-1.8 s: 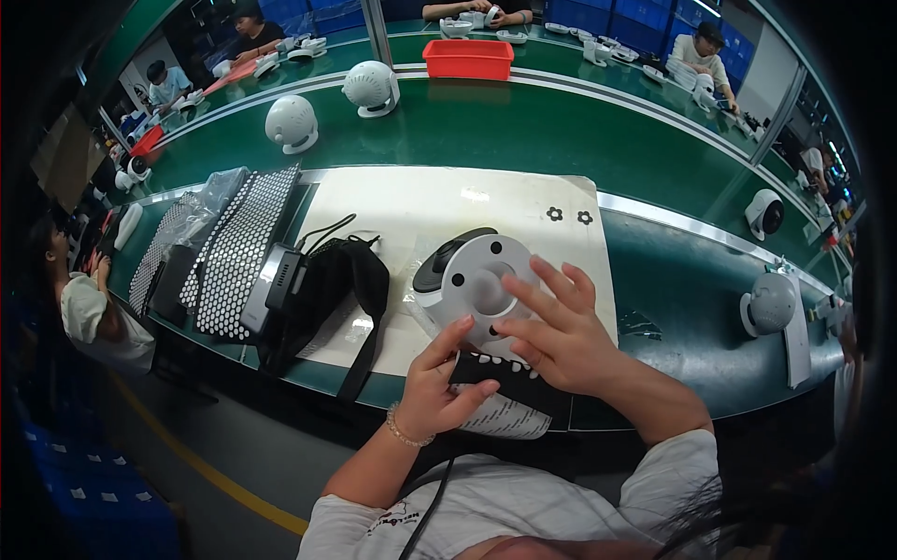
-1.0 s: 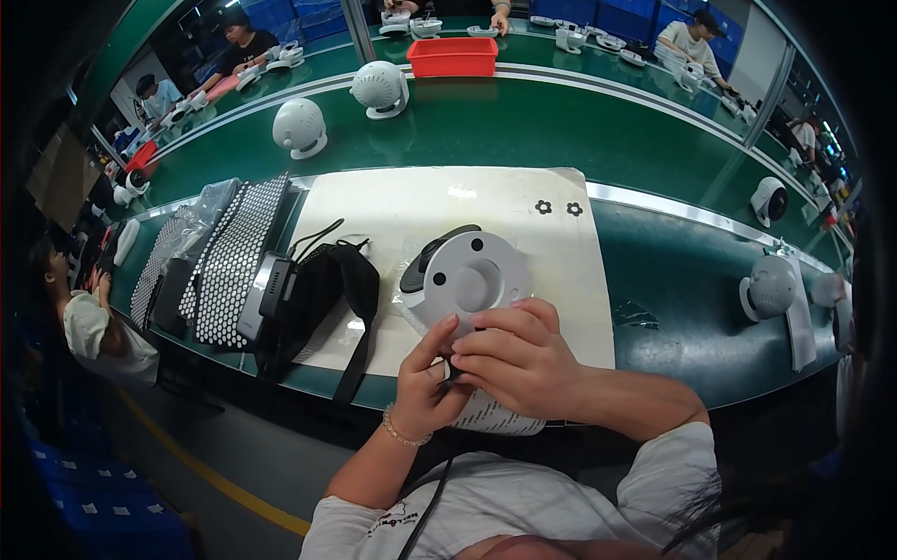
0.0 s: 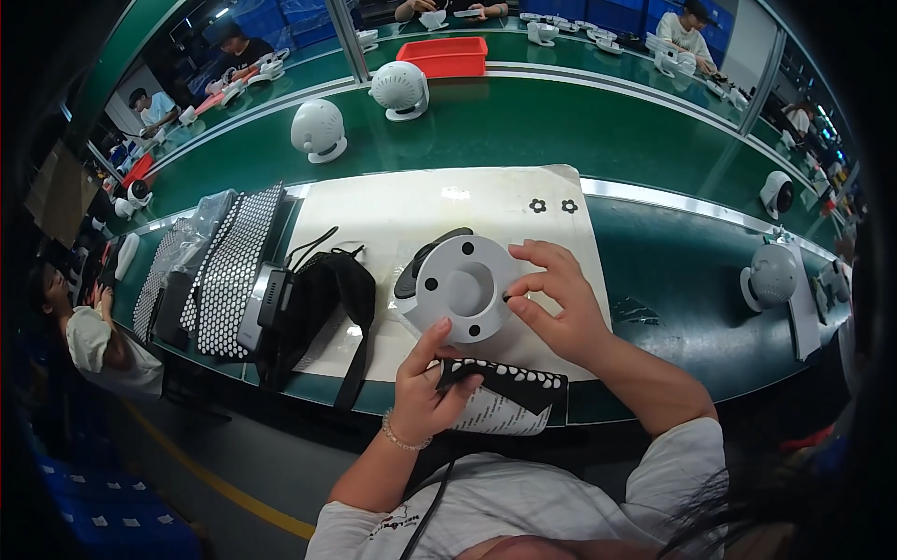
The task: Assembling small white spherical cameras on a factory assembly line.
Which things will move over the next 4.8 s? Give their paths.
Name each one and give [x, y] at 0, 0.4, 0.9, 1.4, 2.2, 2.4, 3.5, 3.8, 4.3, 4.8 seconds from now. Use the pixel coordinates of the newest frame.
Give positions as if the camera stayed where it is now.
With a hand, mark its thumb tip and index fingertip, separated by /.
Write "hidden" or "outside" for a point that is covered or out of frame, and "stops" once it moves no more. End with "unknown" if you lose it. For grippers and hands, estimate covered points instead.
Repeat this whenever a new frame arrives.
white spherical camera: [455, 283] [455, 283] [610, 203] [725, 228] stops
white spherical camera: [399, 90] [399, 90] [399, 90] [399, 90] [399, 90] [438, 72] [454, 277] stops
black adhesive foot pad sheet: [505, 393] [504, 392] [507, 393] [507, 394] [443, 397] [448, 398] [450, 392] [462, 391] [457, 389] [446, 390]
left hand: [478, 378]/[470, 365] [479, 376]/[471, 363] [487, 382]/[472, 369] [487, 383]/[457, 386] [419, 400]/[414, 374] [419, 407]/[416, 381] [411, 376]/[410, 363] [453, 396]/[428, 358] [431, 391]/[421, 387] [422, 396]/[407, 386]
right hand: [515, 307]/[515, 294] [521, 297]/[531, 256] [643, 217]/[641, 207] [682, 266]/[679, 256] [451, 128]/[464, 120] [451, 124]/[473, 109] [508, 311]/[520, 253] [499, 384]/[486, 346] [504, 377]/[490, 339] [514, 365]/[497, 323]

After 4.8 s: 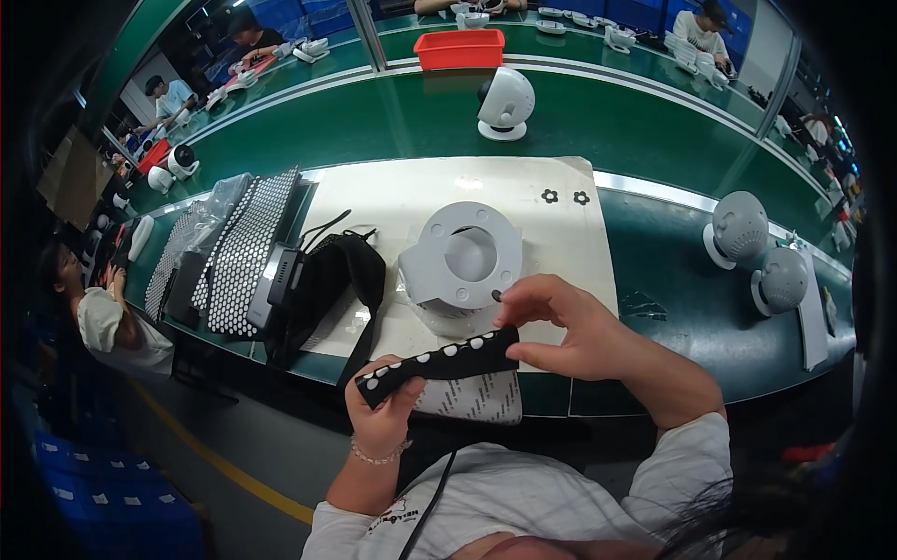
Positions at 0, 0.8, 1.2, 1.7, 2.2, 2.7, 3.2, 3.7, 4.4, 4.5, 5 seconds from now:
white spherical camera: [506, 104] [506, 104] [506, 104] [506, 104] [506, 104] [506, 104] [506, 104] [506, 104] [656, 123] [654, 127] [627, 189]
black adhesive foot pad sheet: [448, 372] [451, 373] [443, 370] [481, 370] [486, 372] [485, 373] [489, 374] [489, 371] [482, 381] [480, 378] [491, 375]
left hand: [424, 378]/[411, 368] [436, 370]/[427, 368] [433, 364]/[425, 361] [462, 358]/[457, 342] [466, 361]/[462, 348] [466, 361]/[464, 344] [471, 360]/[468, 342] [470, 360]/[462, 346] [459, 378]/[433, 354] [460, 374]/[452, 366] [470, 363]/[463, 352]
right hand: [517, 351]/[502, 307] [499, 385]/[476, 377] [492, 382]/[462, 374] [498, 215]/[494, 142] [500, 219]/[485, 151] [495, 245]/[457, 208] [456, 240]/[432, 193] [536, 182]/[532, 146] [607, 159]/[626, 135] [600, 160]/[624, 136] [551, 236]/[560, 189]

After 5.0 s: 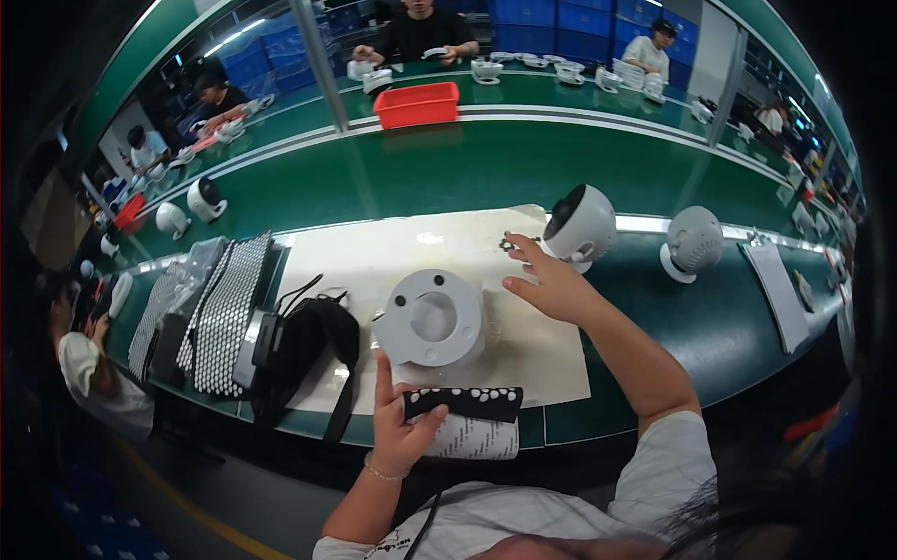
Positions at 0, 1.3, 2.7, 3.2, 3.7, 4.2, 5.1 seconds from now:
white spherical camera: [430, 319] [430, 319] [430, 319] [430, 319] [428, 324] [664, 322] [734, 318]
right hand: [507, 283]/[512, 238] [482, 347]/[470, 332] [455, 372]/[457, 364] [455, 367]/[448, 356] [472, 313]/[467, 306] [689, 338]/[694, 326] [549, 280]/[558, 251]

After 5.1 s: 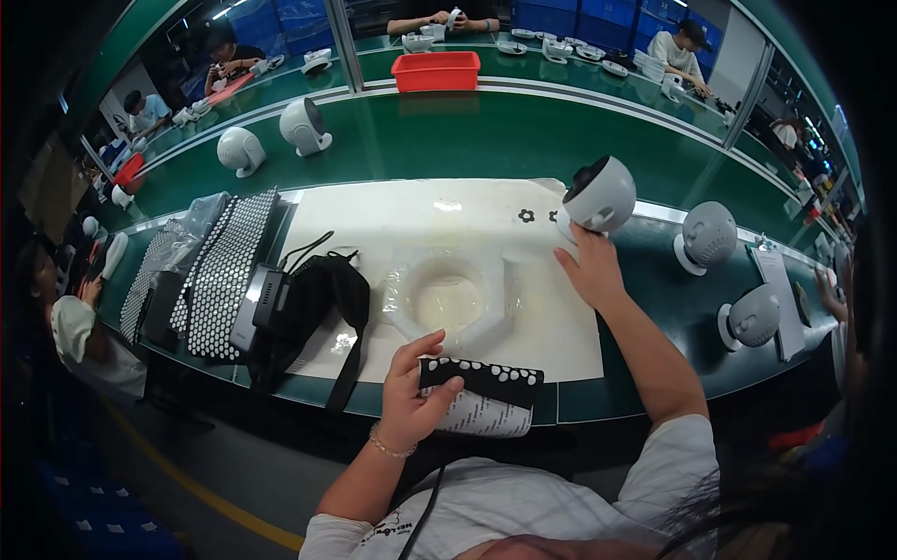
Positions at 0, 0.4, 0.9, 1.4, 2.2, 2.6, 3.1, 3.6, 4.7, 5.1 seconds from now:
white spherical camera: [597, 197] [565, 259] [444, 289] stops
black adhesive foot pad sheet: [481, 392] [476, 392] [473, 390] [460, 389] [465, 392] [467, 394] [471, 398] [475, 398] [493, 406] [492, 405]
left hand: [460, 384]/[457, 372] [454, 382]/[452, 373] [448, 377]/[443, 365] [444, 381]/[432, 356] [433, 378]/[421, 377] [437, 384]/[423, 385] [450, 390]/[420, 401] [450, 382]/[423, 386] [469, 391]/[454, 381] [469, 388]/[451, 381]
right hand: [564, 255]/[576, 227] [586, 253]/[592, 243] [489, 304]/[510, 252] [483, 382]/[477, 358] [477, 384]/[473, 358] [477, 379]/[468, 339] [471, 383]/[455, 343] [487, 346]/[472, 305] [456, 267]/[448, 222] [468, 301]/[446, 277]

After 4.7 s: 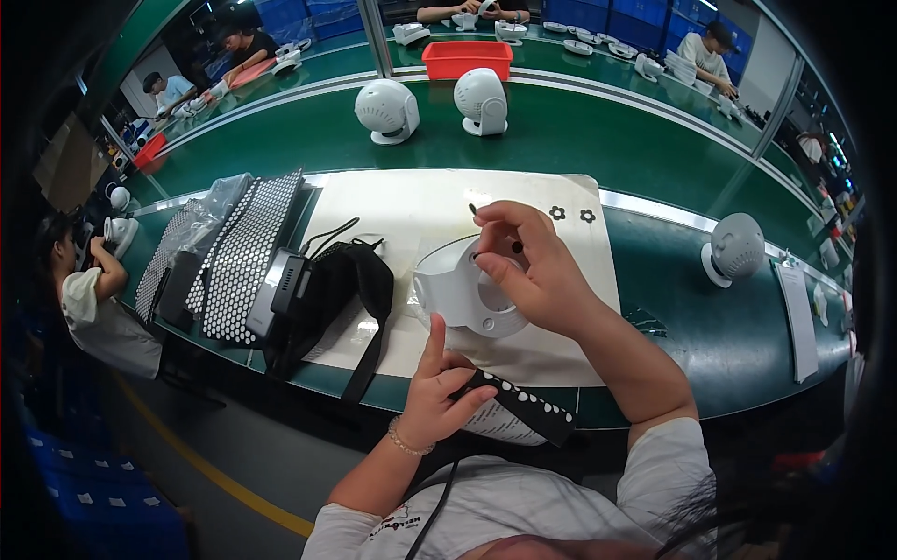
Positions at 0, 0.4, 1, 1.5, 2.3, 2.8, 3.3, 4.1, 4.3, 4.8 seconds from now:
white spherical camera: [472, 284] [472, 284] [472, 284] [472, 284] [472, 284] [472, 284] [561, 288] [777, 322] stops
white spherical camera: [481, 101] [481, 101] [481, 101] [481, 101] [481, 101] [481, 101] [481, 101] [481, 101] [481, 101] [644, 116]
left hand: [491, 390]/[477, 379] [491, 387]/[474, 379] [491, 385]/[475, 376] [494, 393]/[467, 391] [486, 392]/[464, 386] [484, 381]/[463, 380] [483, 382]/[462, 377] [484, 393]/[453, 391] [488, 396]/[454, 394] [482, 400]/[455, 399]
right hand: [489, 264]/[484, 216] [500, 299]/[479, 274] [506, 333]/[504, 322] [498, 388]/[495, 372] [538, 315]/[543, 303] [540, 336]/[532, 320] [603, 305]/[589, 286] [663, 293]/[659, 281] [616, 212]/[612, 205] [595, 150]/[620, 144]

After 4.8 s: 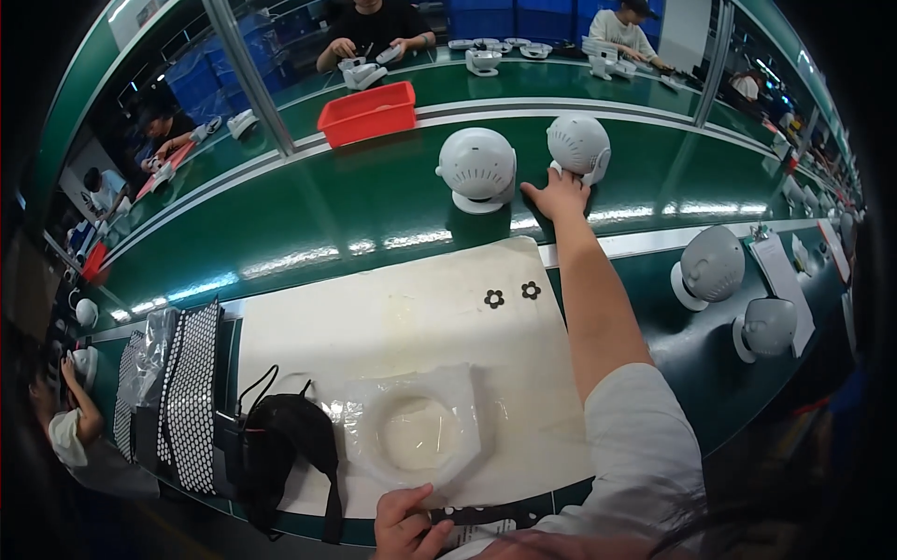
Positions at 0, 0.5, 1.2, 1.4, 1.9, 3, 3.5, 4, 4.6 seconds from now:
white spherical camera: [577, 148] [580, 158] [603, 269] stops
white spherical camera: [476, 168] [527, 167] [531, 348] [518, 349] [523, 347] [407, 479] [405, 463] stops
black adhesive foot pad sheet: [479, 522] [473, 522] [472, 515] [469, 515] [473, 517] [477, 520] [457, 524] [480, 528] [479, 539]
left hand: [455, 517]/[428, 522] [429, 506]/[421, 489] [435, 500]/[419, 508] [434, 500]/[420, 508] [435, 503]/[420, 509] [442, 506]/[427, 510] [405, 515]/[396, 509] [452, 523]/[437, 513] [456, 531]/[432, 523]
right hand: [527, 185]/[554, 167] [517, 191]/[532, 190] [524, 320]/[539, 308] [515, 317]/[533, 296] [488, 402]/[489, 350] [451, 446]/[432, 445] [478, 557]/[460, 488] [487, 519]/[463, 507] [480, 530]/[464, 521]

